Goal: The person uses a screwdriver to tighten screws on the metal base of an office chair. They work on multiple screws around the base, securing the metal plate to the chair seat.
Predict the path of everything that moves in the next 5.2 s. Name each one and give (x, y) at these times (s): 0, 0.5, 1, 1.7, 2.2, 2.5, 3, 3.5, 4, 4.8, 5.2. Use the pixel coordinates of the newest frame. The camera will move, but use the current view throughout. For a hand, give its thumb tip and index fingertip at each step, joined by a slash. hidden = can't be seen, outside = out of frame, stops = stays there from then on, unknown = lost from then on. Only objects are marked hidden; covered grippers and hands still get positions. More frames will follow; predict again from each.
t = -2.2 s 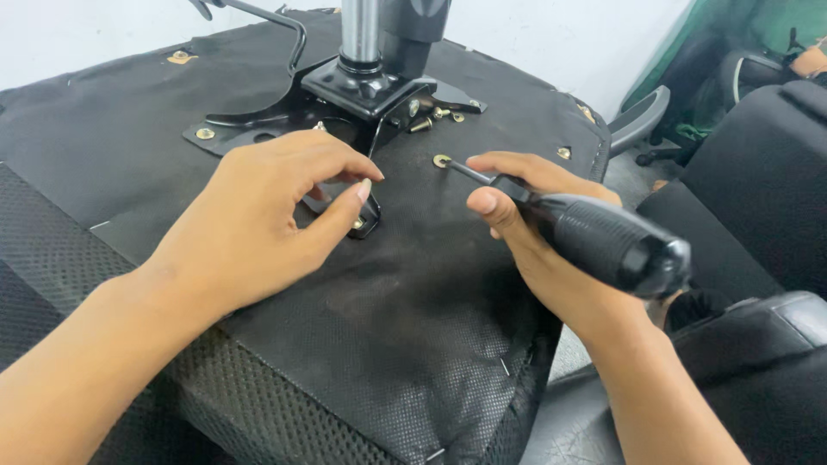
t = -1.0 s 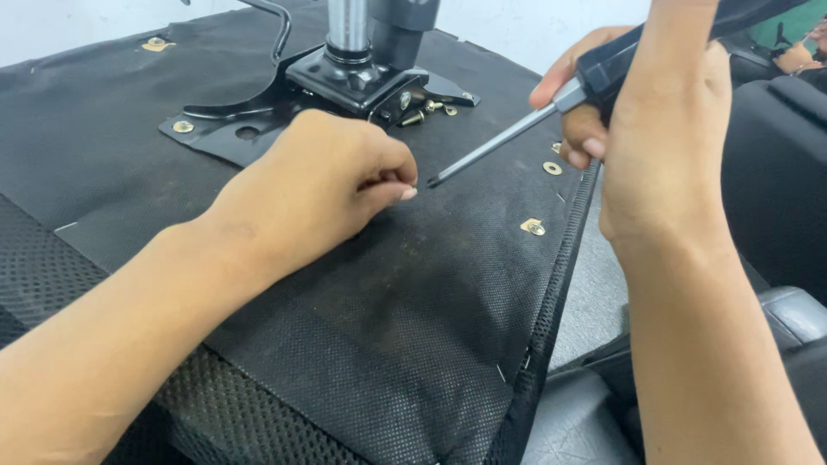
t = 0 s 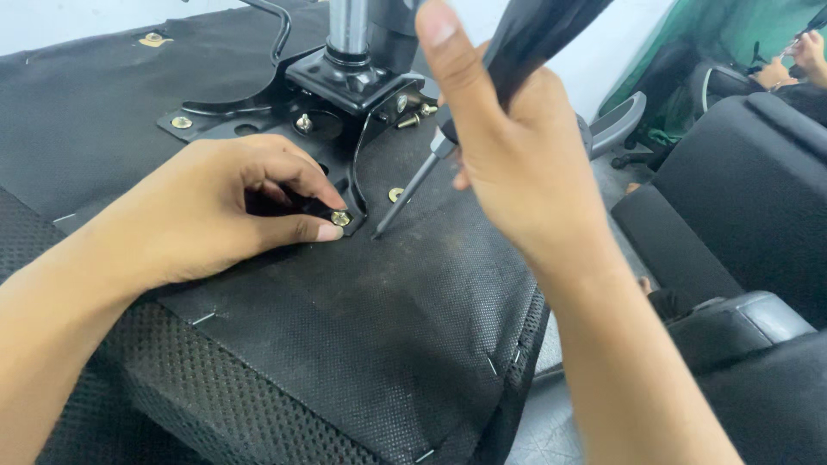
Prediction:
black-handled screwdriver: (488, 88) (494, 63) (436, 44) (438, 49) (391, 51) (387, 49) (381, 41) (392, 50) (393, 44) (372, 54) (389, 43)
left hand: (327, 239)/(327, 215) (333, 236)/(330, 203) (343, 237)/(333, 212) (365, 206)/(358, 209) (377, 208)/(354, 199) (367, 213)/(368, 206) (377, 200)/(346, 208) (377, 208)/(340, 216) (361, 206)/(356, 198) (364, 219)/(358, 211) (359, 213)/(356, 210)
right hand: (453, 6)/(445, 113) outside/(450, 101) outside/(397, 87) (441, 19)/(412, 71) (426, 57)/(360, 70) (433, 50)/(327, 48) (348, 132)/(334, 125) (368, 137)/(363, 128) (369, 132)/(337, 108) (365, 146)/(337, 144) (355, 144)/(336, 141)

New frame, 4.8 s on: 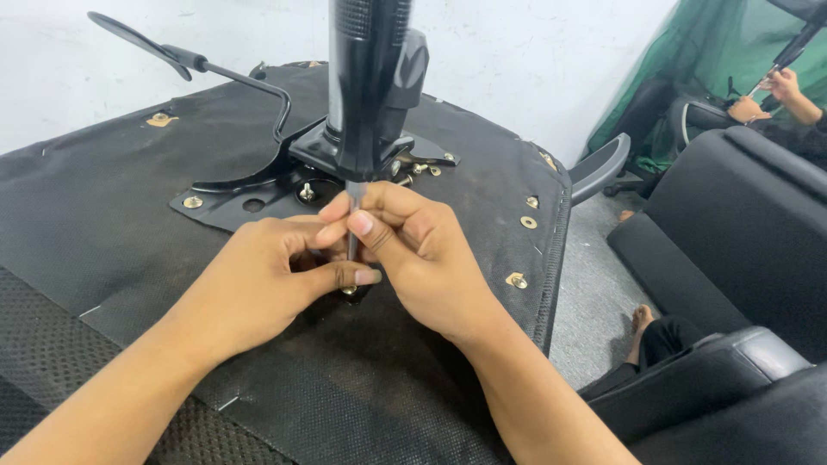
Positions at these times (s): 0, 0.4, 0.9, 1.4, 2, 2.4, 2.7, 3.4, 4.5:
black-handled screwdriver: (360, 129) (376, 119) (384, 122) (375, 120) (378, 127) (364, 128) (390, 132) (370, 133) (392, 134)
left hand: (362, 276)/(356, 267) (357, 270)/(354, 266) (368, 284)/(341, 286) (365, 266)/(365, 258) (369, 272)/(353, 265) (372, 269)/(352, 265) (375, 270)/(350, 260) (367, 271)/(348, 271) (374, 250)/(352, 260)
right hand: (358, 215)/(332, 213) (349, 217)/(332, 212) (360, 207)/(358, 207) (364, 203)/(341, 208) (353, 218)/(354, 197) (359, 213)/(336, 203) (348, 215)/(343, 211) (353, 214)/(346, 200) (355, 219)/(353, 197)

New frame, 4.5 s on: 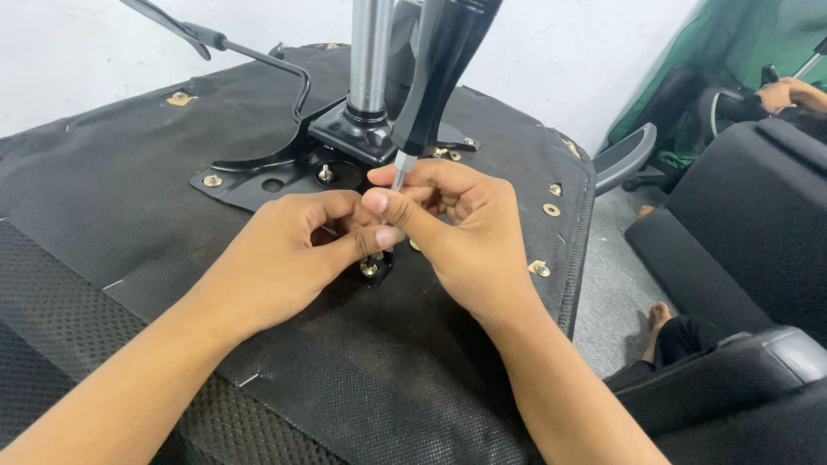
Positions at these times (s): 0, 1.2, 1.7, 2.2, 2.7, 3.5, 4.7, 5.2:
black-handled screwdriver: (421, 111) (417, 104) (406, 108) (409, 111) (405, 106) (409, 111) (400, 113) (422, 101)
left hand: (399, 230)/(374, 241) (395, 254)/(375, 252) (398, 249)/(399, 236) (383, 255)/(367, 238) (392, 255)/(386, 254) (402, 254)/(351, 257) (400, 261)/(346, 262) (403, 268)/(388, 262)
right hand: (382, 198)/(379, 176) (367, 201)/(362, 180) (375, 201)/(385, 177) (363, 211)/(362, 193) (380, 202)/(377, 179) (380, 204)/(366, 184) (377, 204)/(372, 181) (389, 194)/(365, 179)

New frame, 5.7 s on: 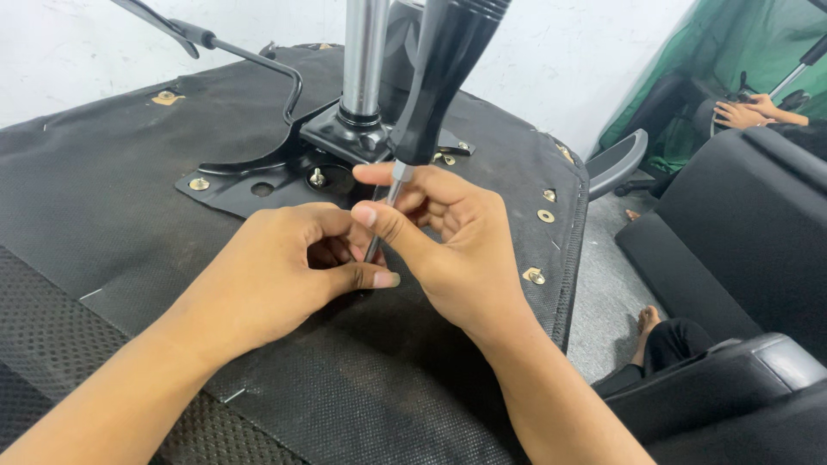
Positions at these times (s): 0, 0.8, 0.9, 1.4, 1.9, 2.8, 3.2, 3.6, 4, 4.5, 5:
black-handled screwdriver: (421, 116) (424, 115) (422, 115) (386, 119) (413, 109) (404, 108) (423, 106) (416, 116) (421, 116) (433, 119) (413, 116)
left hand: (376, 282)/(344, 276) (382, 255)/(370, 250) (383, 255)/(358, 262) (393, 264)/(357, 246) (389, 257)/(361, 263) (389, 275)/(372, 260) (383, 271)/(367, 262) (380, 269)/(359, 270) (380, 284)/(355, 273) (391, 278)/(355, 277) (391, 279)/(362, 271)
right hand: (368, 210)/(362, 179) (375, 205)/(360, 182) (360, 217)/(360, 188) (365, 219)/(369, 185) (386, 202)/(362, 180) (374, 203)/(379, 187) (390, 193)/(366, 182) (363, 214)/(359, 197) (376, 204)/(356, 177) (371, 206)/(352, 189) (373, 205)/(377, 192)

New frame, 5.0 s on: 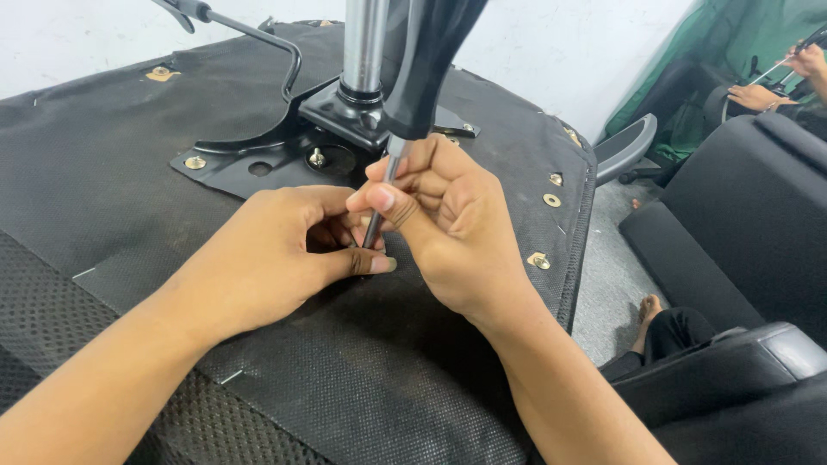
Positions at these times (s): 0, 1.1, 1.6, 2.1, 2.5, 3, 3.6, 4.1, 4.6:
black-handled screwdriver: (416, 93) (420, 91) (381, 105) (369, 96) (415, 86) (429, 94) (419, 92) stops
left hand: (391, 263)/(362, 255) (387, 271)/(340, 259) (378, 263)/(353, 248) (379, 264)/(346, 253) (393, 261)/(355, 251) (392, 263)/(347, 256) (393, 259)/(351, 257) (392, 260)/(346, 257) (387, 262)/(343, 257)
right hand: (374, 185)/(378, 173) (379, 181)/(351, 150) (350, 207)/(348, 173) (358, 196)/(353, 189) (382, 187)/(383, 163) (373, 188)/(366, 181) (383, 183)/(362, 151) (368, 195)/(365, 183) (384, 189)/(374, 159)

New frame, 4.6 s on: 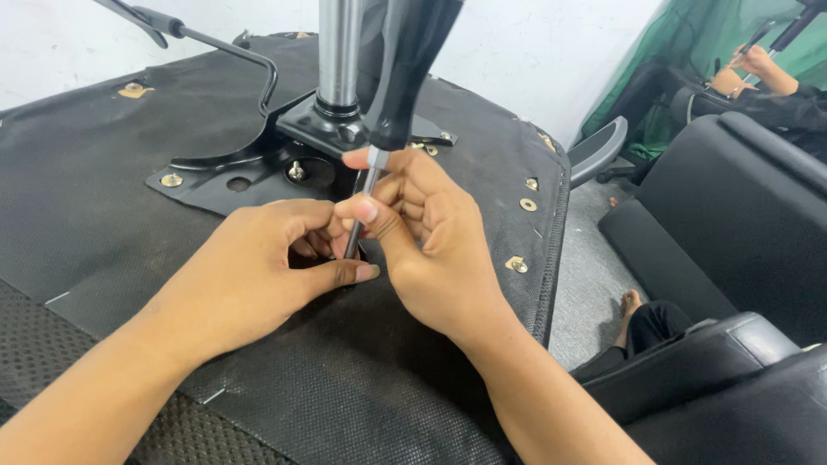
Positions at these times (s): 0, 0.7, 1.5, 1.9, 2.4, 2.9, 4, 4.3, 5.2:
black-handled screwdriver: (393, 103) (396, 102) (414, 95) (426, 101) (404, 96) (380, 101) (379, 98) (357, 96) (370, 109)
left hand: (368, 273)/(324, 269) (368, 270)/(315, 272) (373, 266)/(346, 264) (371, 268)/(335, 270) (371, 267)/(335, 267) (374, 271)/(332, 262) (364, 268)/(331, 258) (368, 279)/(318, 271) (359, 281)/(327, 269)
right hand: (362, 202)/(352, 172) (346, 209)/(339, 199) (367, 194)/(357, 173) (355, 202)/(362, 183) (363, 202)/(352, 149) (348, 207)/(351, 180) (335, 217)/(336, 191) (338, 210)/(335, 196) (330, 213)/(328, 216)

